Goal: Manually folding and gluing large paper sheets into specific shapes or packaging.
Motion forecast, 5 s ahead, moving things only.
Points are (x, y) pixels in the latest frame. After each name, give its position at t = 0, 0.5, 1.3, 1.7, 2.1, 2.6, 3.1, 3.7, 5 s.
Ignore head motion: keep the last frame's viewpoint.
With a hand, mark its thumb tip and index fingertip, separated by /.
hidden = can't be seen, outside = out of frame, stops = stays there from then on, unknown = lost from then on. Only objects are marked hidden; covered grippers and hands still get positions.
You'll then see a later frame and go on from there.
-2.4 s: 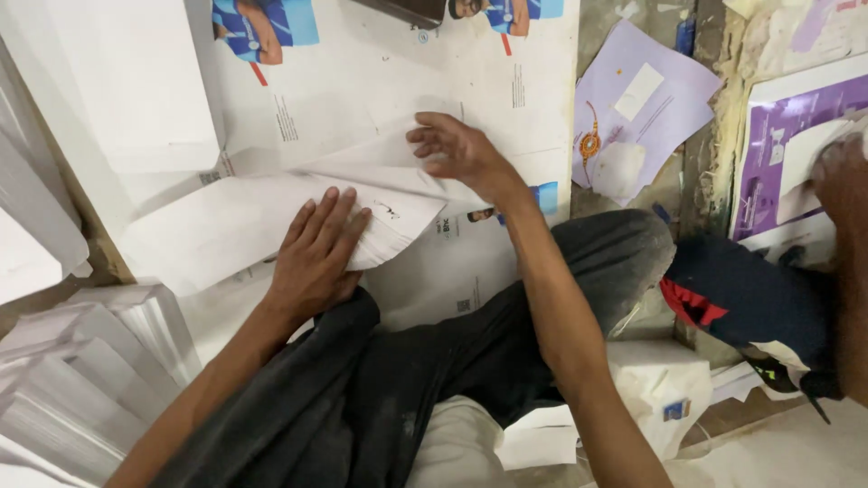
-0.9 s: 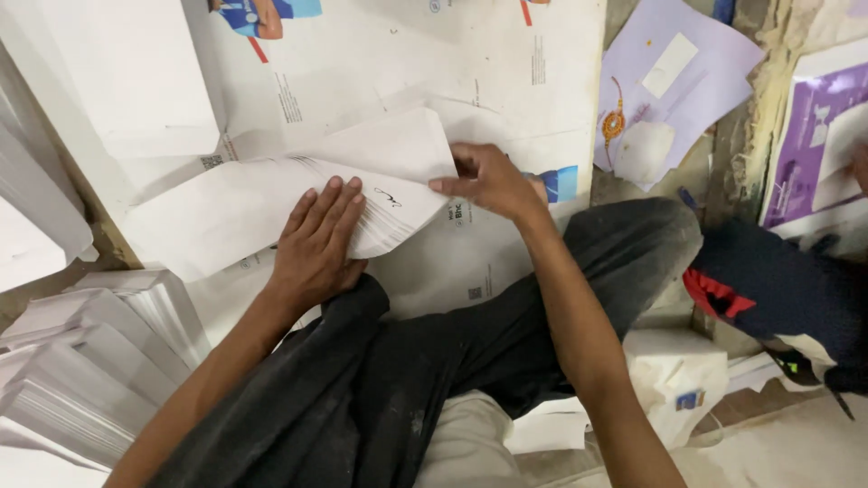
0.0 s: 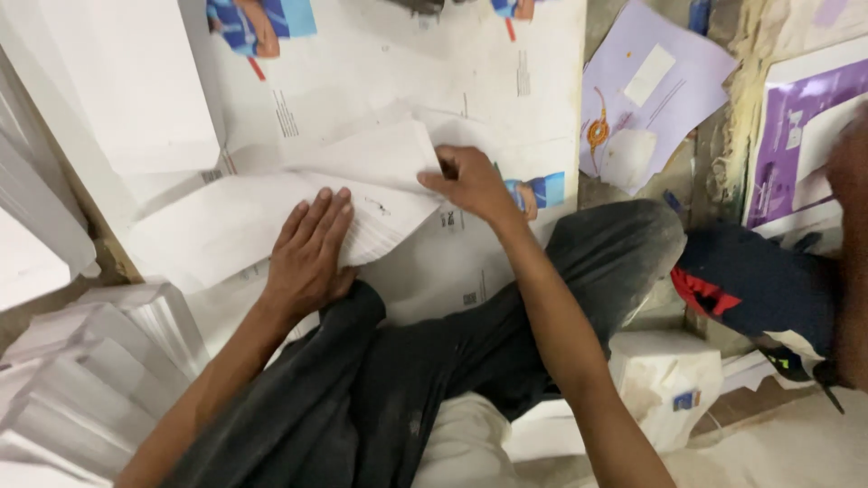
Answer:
stack of white paper envelopes: (298, 203) (300, 221) (290, 208) (294, 214) (286, 205) (283, 209) (284, 206) stops
left hand: (353, 272)/(354, 218) (351, 278)/(356, 229) (342, 266)/(347, 219) (345, 271)/(347, 216) (342, 267)/(344, 212) (341, 266)/(342, 213) (341, 266)/(343, 212) (341, 265)/(341, 211) (337, 260)/(340, 209)
right hand: (410, 190)/(414, 159) (406, 193)/(414, 164) (403, 168)/(399, 141) (412, 175)/(406, 144) (408, 197)/(405, 155) (392, 179)/(399, 152) (418, 169)/(406, 134) (393, 164)/(396, 140) (401, 174)/(400, 137)

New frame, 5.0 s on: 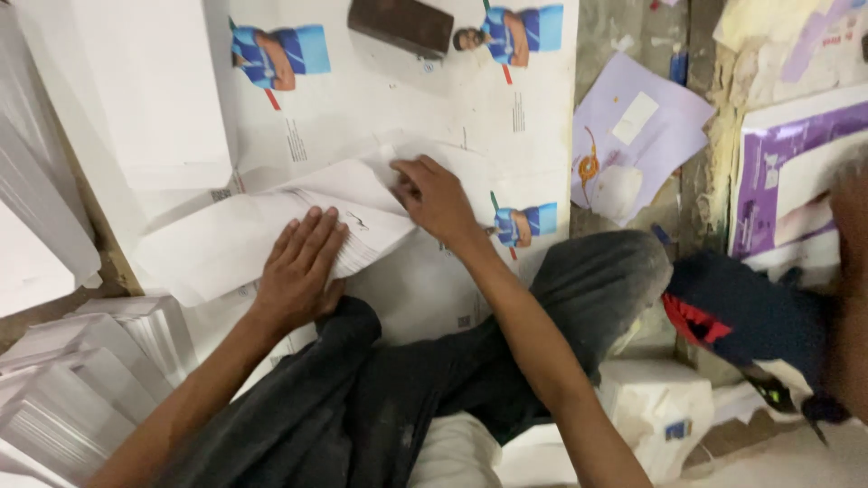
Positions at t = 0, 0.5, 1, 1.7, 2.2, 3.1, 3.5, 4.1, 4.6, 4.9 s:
stack of white paper envelopes: (287, 220) (294, 227) (298, 214) (317, 225) (299, 196) (294, 210) stops
left hand: (336, 275)/(340, 226) (339, 284)/(341, 235) (332, 277)/(329, 231) (315, 253)/(310, 221) (340, 256)/(333, 209) (341, 263)/(339, 210) (333, 264)/(348, 213) (364, 258)/(372, 199) (326, 251)/(310, 215) (311, 209)/(317, 208)
right hand: (399, 193)/(398, 158) (400, 199)/(401, 161) (396, 211)/(398, 188) (370, 217)/(369, 183) (389, 178)/(390, 162) (403, 208)/(395, 191) (408, 200)/(398, 157) (399, 201)/(395, 166) (423, 176)/(400, 149) (373, 213)/(362, 206)

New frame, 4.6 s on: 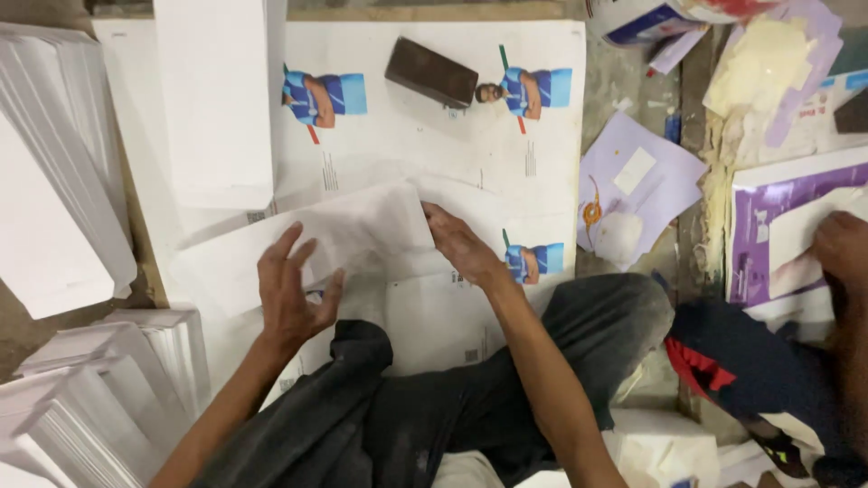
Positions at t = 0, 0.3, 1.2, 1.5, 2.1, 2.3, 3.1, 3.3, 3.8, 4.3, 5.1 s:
stack of white paper envelopes: (319, 241) (316, 241) (306, 233) (304, 232) (310, 247) (304, 240) (307, 243) (305, 244) (300, 240) (309, 249) (299, 234)
left hand: (340, 277)/(329, 243) (328, 238)/(333, 237) (321, 241)/(326, 238) (317, 241)/(322, 242) (318, 254)/(322, 250) (316, 251)/(316, 243) (318, 254)/(322, 248) (315, 254)/(320, 248) (315, 253)/(322, 248) (315, 255)/(317, 257) (303, 244)/(311, 235)
right hand: (434, 214)/(414, 189) (386, 245)/(375, 238) (391, 234)/(397, 208) (396, 250)/(401, 225) (382, 223)/(385, 198) (393, 232)/(392, 202) (395, 217)/(396, 195) (391, 233)/(389, 201) (392, 220)/(393, 197) (386, 218)/(384, 180) (381, 226)/(384, 194)

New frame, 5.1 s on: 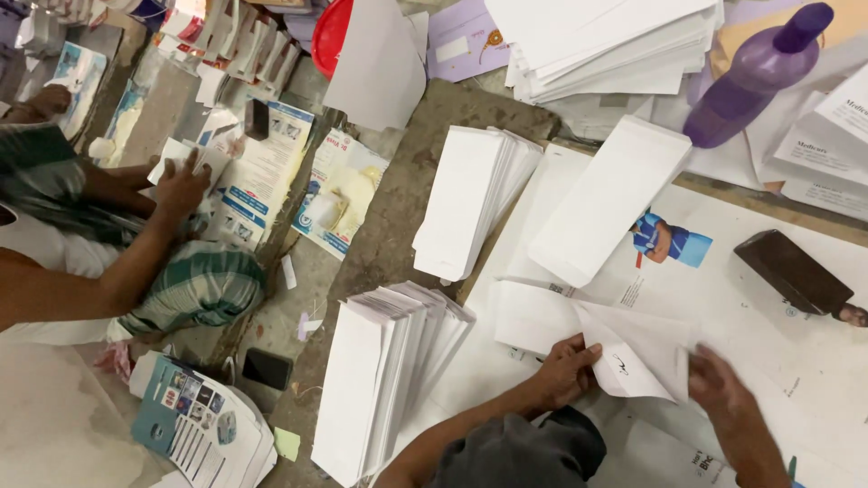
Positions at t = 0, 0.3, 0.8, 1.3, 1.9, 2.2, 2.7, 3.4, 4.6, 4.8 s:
stack of white paper envelopes: (597, 339) (598, 349) (588, 328) (607, 355) (591, 354) (600, 352) (590, 346) (594, 344) stops
left hand: (598, 347)/(604, 346) (597, 352)/(604, 352) (589, 337)/(601, 332) (609, 373)/(617, 372) (600, 369)/(605, 368) (601, 364)/(584, 373) (596, 364)/(590, 367) (597, 360)/(603, 347) (600, 356)/(602, 333) (595, 352)/(596, 331)
right hand: (674, 376)/(691, 354) (681, 372)/(692, 345) (665, 368)/(679, 348) (673, 376)/(697, 358) (664, 382)/(681, 363) (664, 396)/(689, 372) (659, 375)/(675, 354) (677, 377)/(690, 363) (669, 371)/(683, 348) (658, 388)/(674, 368)

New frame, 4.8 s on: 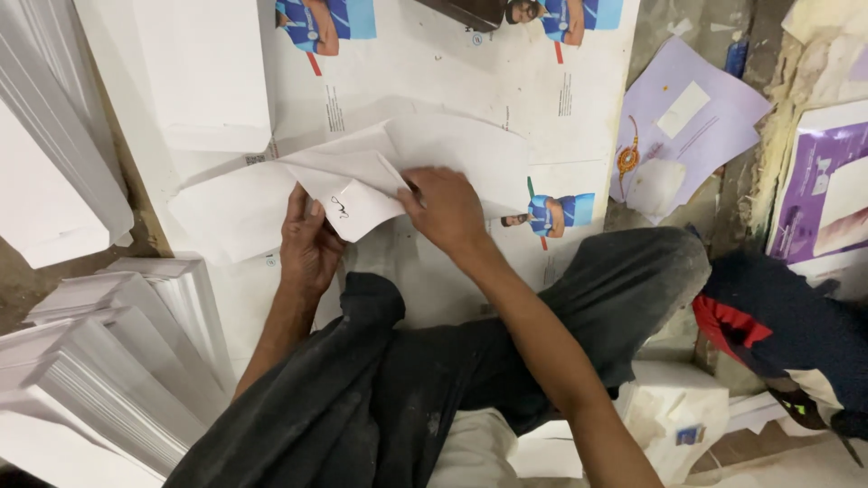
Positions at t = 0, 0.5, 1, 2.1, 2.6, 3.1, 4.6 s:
stack of white paper envelopes: (309, 183) (317, 175) (322, 181) (351, 182) (343, 179) (360, 164) (348, 177)
left hand: (318, 198)/(312, 167) (325, 199)/(322, 167) (325, 198)/(330, 167) (366, 186)/(352, 150) (308, 174)/(317, 184) (364, 179)/(374, 154) (394, 223)/(361, 127)
right hand: (393, 195)/(397, 164) (381, 170)/(392, 130) (398, 198)/(406, 154) (373, 234)/(372, 202) (395, 194)/(408, 149) (382, 196)/(390, 158) (434, 204)/(477, 161)

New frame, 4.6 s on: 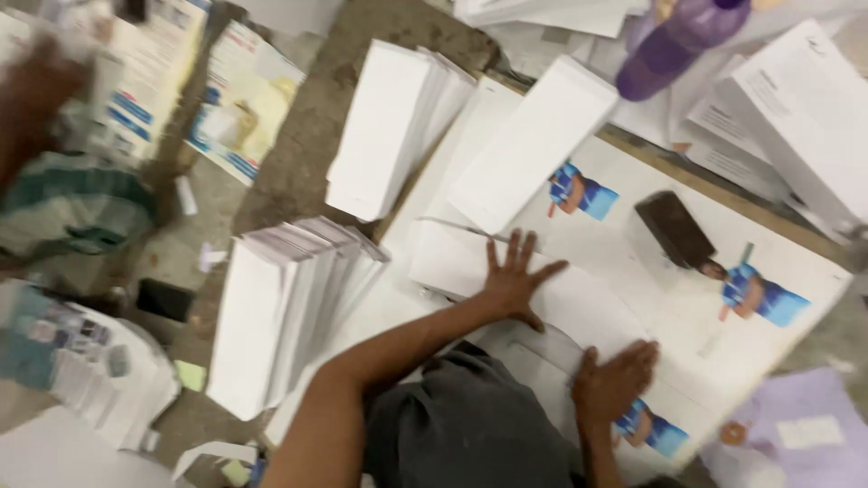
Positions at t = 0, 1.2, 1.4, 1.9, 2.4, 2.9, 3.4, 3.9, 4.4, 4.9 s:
stack of white paper envelopes: (536, 291) (536, 285) (530, 282) (535, 285) (572, 320) (620, 345) (569, 312) (570, 289) (544, 315) (575, 337)
left hand: (545, 344)/(568, 268) (560, 290)/(563, 257) (552, 285)/(563, 262) (543, 279)/(549, 253) (563, 347)/(590, 300) (514, 308)/(537, 284) (523, 263)/(523, 261) (552, 309)/(579, 275) (503, 270)/(503, 265) (563, 344)/(560, 307)
right hand: (588, 352)/(643, 345) (679, 368)/(696, 377) (571, 299)/(625, 283) (710, 360)/(719, 354) (753, 393)/(754, 367) (815, 409)/(828, 385) (692, 372)/(677, 323) (561, 345)/(612, 297) (685, 392)/(695, 343) (655, 349)/(613, 336)

